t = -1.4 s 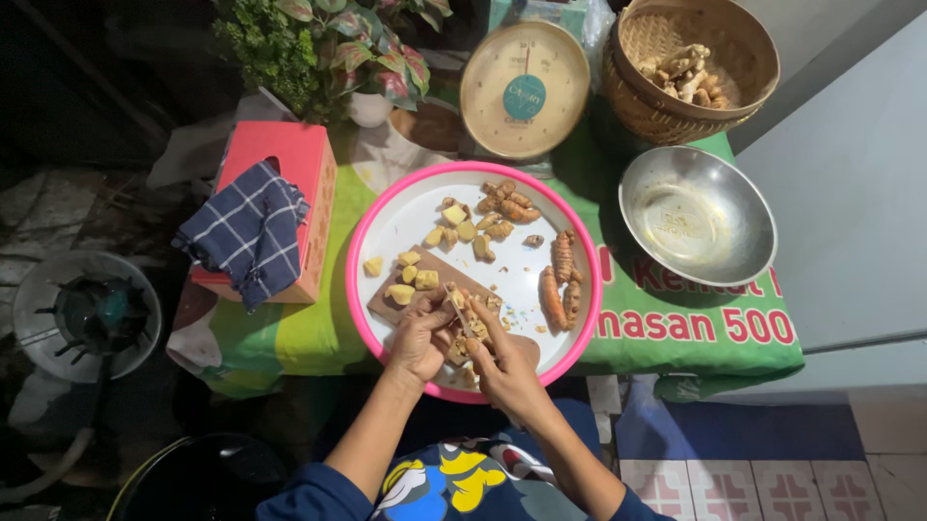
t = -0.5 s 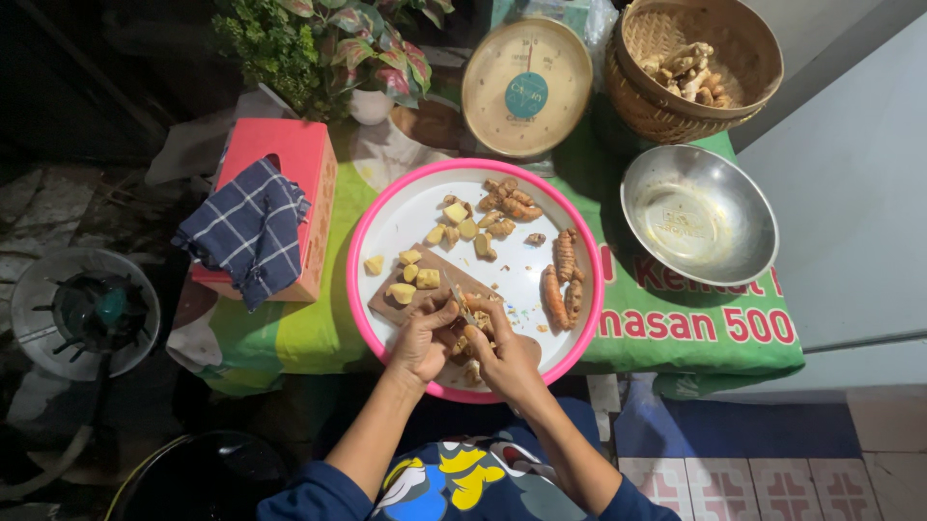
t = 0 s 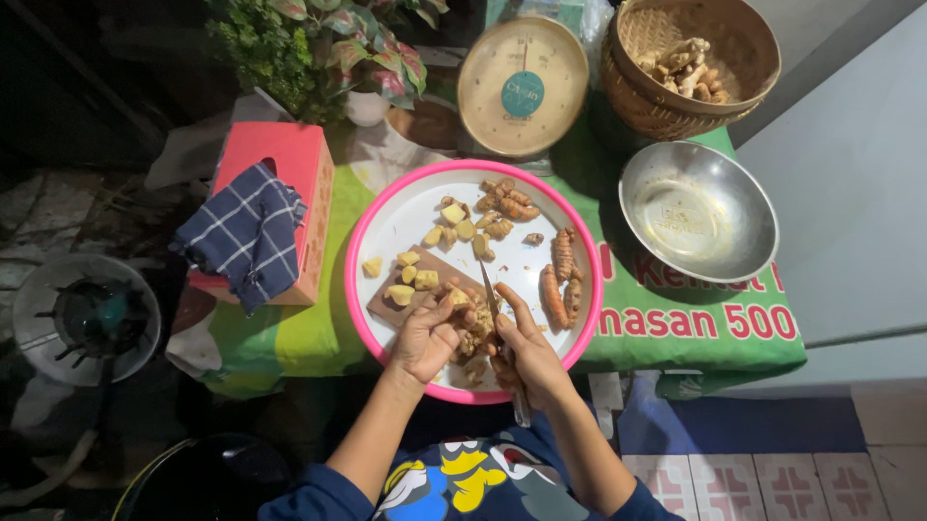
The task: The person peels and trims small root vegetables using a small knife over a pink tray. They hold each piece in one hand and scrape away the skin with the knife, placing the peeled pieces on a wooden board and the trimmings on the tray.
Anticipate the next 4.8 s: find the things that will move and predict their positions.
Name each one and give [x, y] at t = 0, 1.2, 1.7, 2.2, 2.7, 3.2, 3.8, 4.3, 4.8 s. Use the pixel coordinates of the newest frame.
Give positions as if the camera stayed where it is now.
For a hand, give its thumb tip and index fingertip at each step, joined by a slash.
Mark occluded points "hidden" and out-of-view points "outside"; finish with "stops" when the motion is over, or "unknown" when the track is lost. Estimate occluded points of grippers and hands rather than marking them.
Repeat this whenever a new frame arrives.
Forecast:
small knife: [501, 336] [499, 334] [483, 327] [484, 328] [499, 328] [483, 320] stops
left hand: [447, 303]/[453, 285] [453, 305]/[456, 288] [452, 302]/[459, 290] [454, 304]/[456, 294] [456, 306]/[461, 296] [466, 314]/[466, 299] [472, 316]/[469, 301] stops
right hand: [503, 324]/[500, 294] [498, 310]/[484, 310] [479, 338]/[482, 308] [477, 330]/[480, 302] [500, 317]/[488, 298] [480, 328]/[481, 298] [489, 323]/[478, 304] stops

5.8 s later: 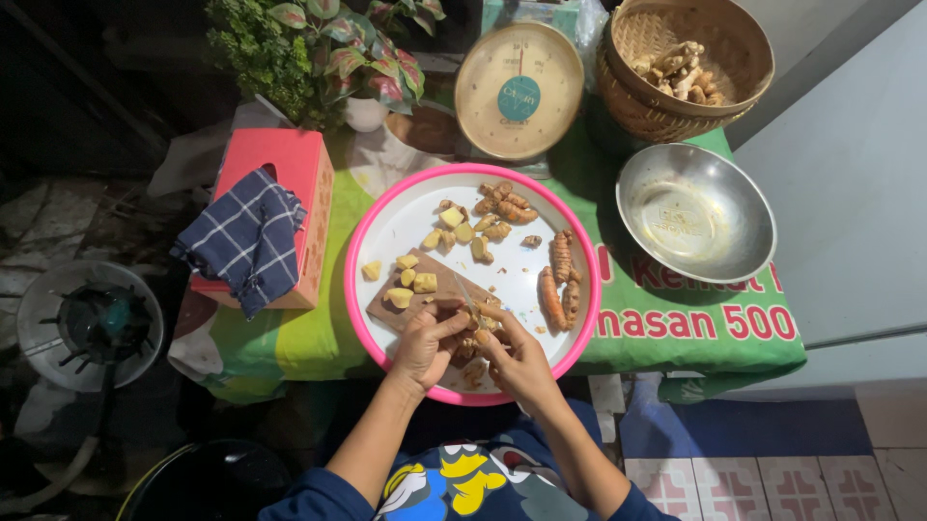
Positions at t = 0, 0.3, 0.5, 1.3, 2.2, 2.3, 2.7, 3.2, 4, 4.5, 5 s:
small knife: [485, 331] [493, 333] [506, 334] [514, 337] [508, 336] [509, 335] [509, 334] [480, 332] stops
small ginger chunk: [448, 242] [448, 242] [448, 242] [448, 242] [448, 234] [450, 234] [459, 278] [455, 308] stops
bunch of peeled yellow ginger pieces: [408, 281] [408, 281] [408, 281] [391, 287] [379, 284] stops
left hand: [461, 316]/[459, 304] [464, 316]/[464, 303] [459, 315]/[461, 301] [443, 296]/[444, 270] [446, 250]/[455, 240] [445, 252]/[454, 244] [447, 273]/[453, 269] [459, 314]/[459, 300] stops
right hand: [480, 336]/[477, 310] [493, 325]/[482, 310] [509, 318]/[497, 332] [516, 316]/[502, 340] [516, 317]/[500, 294] [516, 319]/[506, 291] [512, 316]/[490, 326] [483, 353]/[485, 307] [480, 355]/[481, 309] [479, 348]/[479, 312] [483, 347]/[478, 309]

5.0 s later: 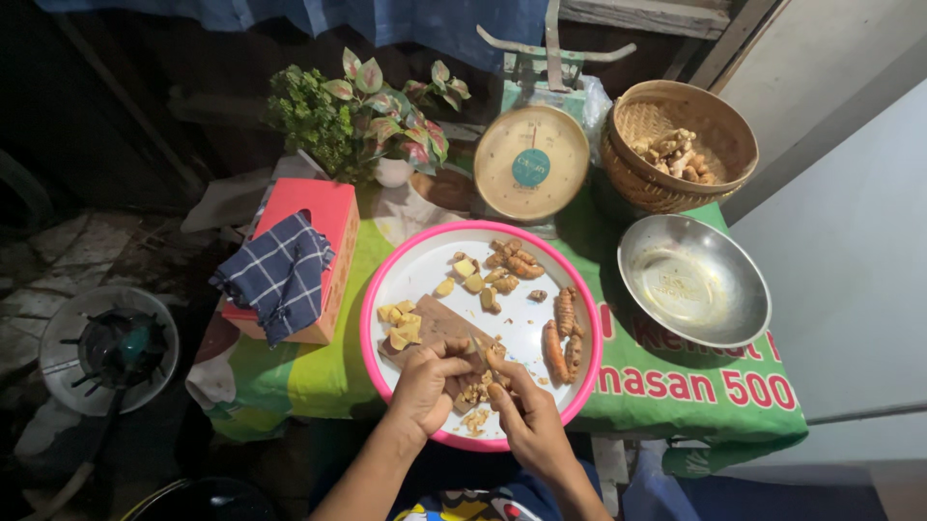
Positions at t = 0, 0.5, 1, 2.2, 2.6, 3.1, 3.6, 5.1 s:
small knife: [490, 370] [488, 377] [488, 380] [522, 385] [496, 371] [495, 374] [499, 373] [518, 373]
right hand: [491, 391]/[488, 355] [490, 393]/[484, 360] [494, 392]/[487, 357] [525, 373]/[510, 358] [496, 393]/[501, 345] [493, 395]/[493, 344] [500, 392]/[496, 353] [522, 376]/[519, 346]

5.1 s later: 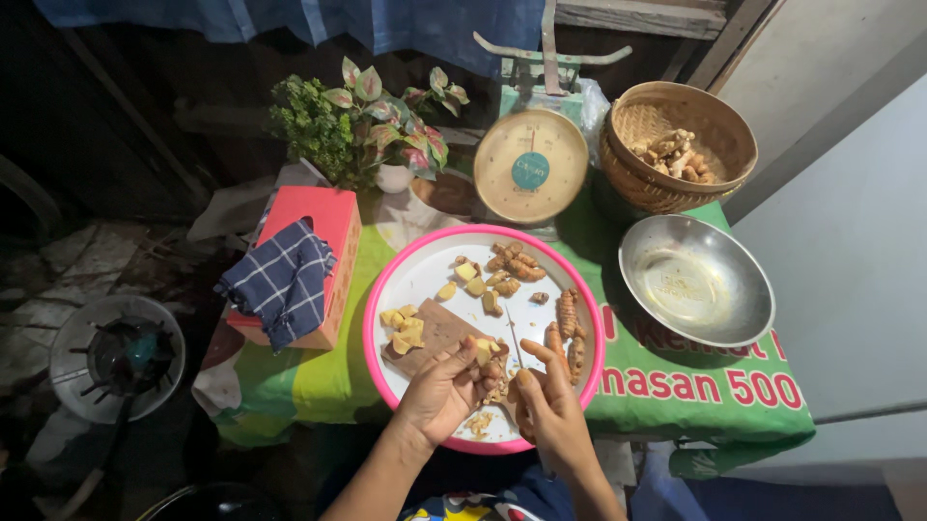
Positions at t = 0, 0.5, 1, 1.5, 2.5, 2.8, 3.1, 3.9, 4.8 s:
small knife: [521, 373] [499, 369] [499, 366] [504, 370] [520, 376] [496, 377] stops
left hand: [467, 345]/[485, 345] [475, 350]/[482, 343] [481, 352]/[487, 346] [482, 350]/[487, 342] [482, 355]/[482, 343] [472, 352]/[472, 334] [468, 354]/[473, 335] [474, 358]/[478, 344] [477, 367]/[482, 349]
right hand: [525, 377]/[522, 347] [502, 394]/[504, 346] [500, 388]/[499, 349] [504, 383]/[501, 346] [524, 380]/[514, 346] [496, 396]/[499, 349] [494, 398]/[498, 351] [496, 393]/[498, 356] [502, 396]/[494, 357]

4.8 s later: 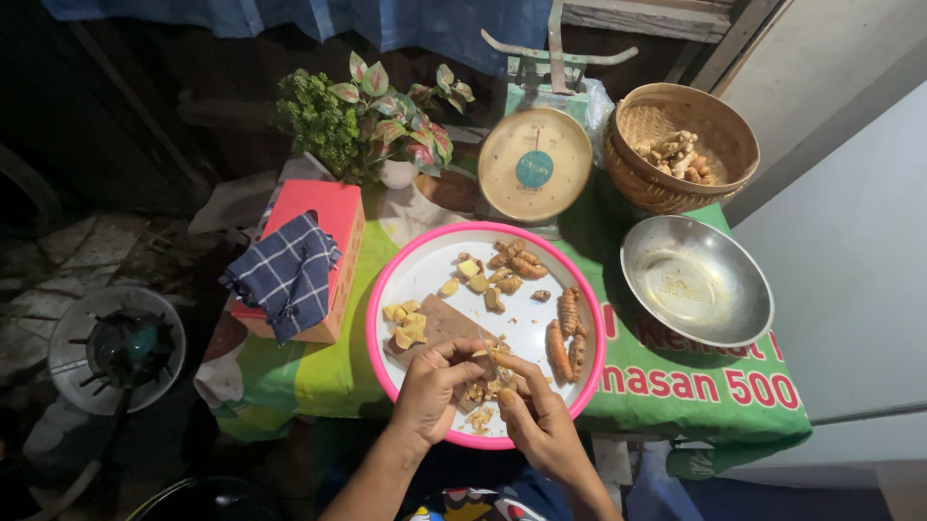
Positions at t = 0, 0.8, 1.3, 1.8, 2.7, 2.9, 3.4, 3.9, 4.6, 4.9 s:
small knife: [500, 378] [512, 376] [492, 375] [500, 375] [501, 379] [503, 380] [522, 378] [513, 378] [525, 379] [523, 381]
left hand: [478, 366]/[484, 349] [473, 352]/[475, 338] [468, 359]/[465, 342] [479, 362]/[478, 347] [481, 361]/[490, 350] [475, 362]/[489, 346] [483, 359]/[485, 344] [490, 365]/[491, 349] [486, 367]/[486, 340] [485, 358]/[484, 345]
right hand: [503, 396]/[495, 357] [516, 382]/[508, 347] [493, 398]/[494, 354] [500, 390]/[503, 359] [504, 392]/[500, 357] [504, 400]/[500, 356] [526, 379]/[517, 356] [515, 380]/[507, 350] [531, 377]/[514, 352] [528, 376]/[514, 354]

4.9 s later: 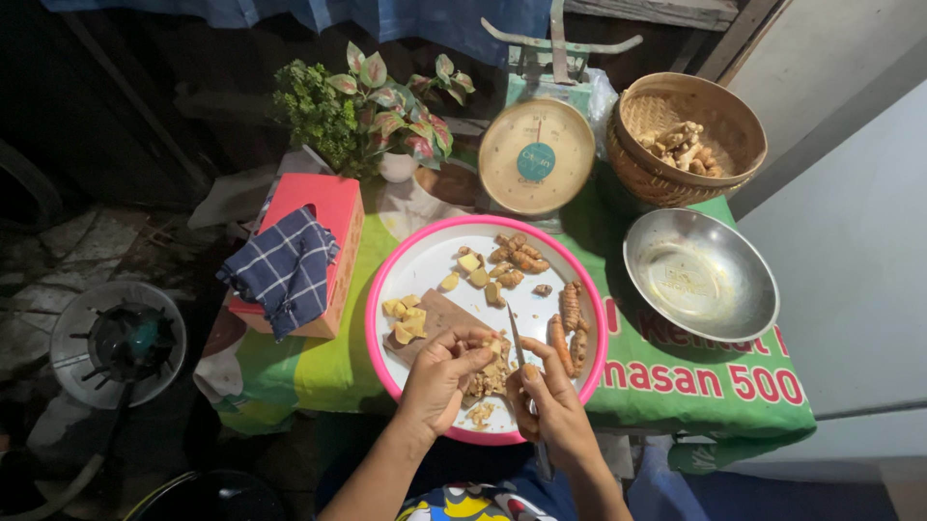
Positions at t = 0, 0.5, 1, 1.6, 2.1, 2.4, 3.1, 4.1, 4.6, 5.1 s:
small knife: [524, 373] [508, 372] [504, 366] [507, 370] [515, 377] [504, 374] [497, 374] [511, 376] [535, 379] [541, 375]
left hand: [486, 351]/[485, 338] [480, 349]/[481, 334] [483, 351]/[485, 330] [492, 354]/[490, 336] [481, 348]/[487, 319] [480, 348]/[485, 318] [481, 356]/[481, 329] [462, 337]/[482, 326] [426, 322]/[430, 311] [423, 322]/[430, 298]
right hand: [529, 368]/[515, 347] [509, 388]/[511, 348] [500, 386]/[500, 339] [510, 376]/[503, 344] [525, 377]/[511, 343] [502, 390]/[504, 341] [493, 389]/[496, 343] [514, 380]/[509, 346] [539, 366]/[528, 349] [547, 359]/[546, 335]

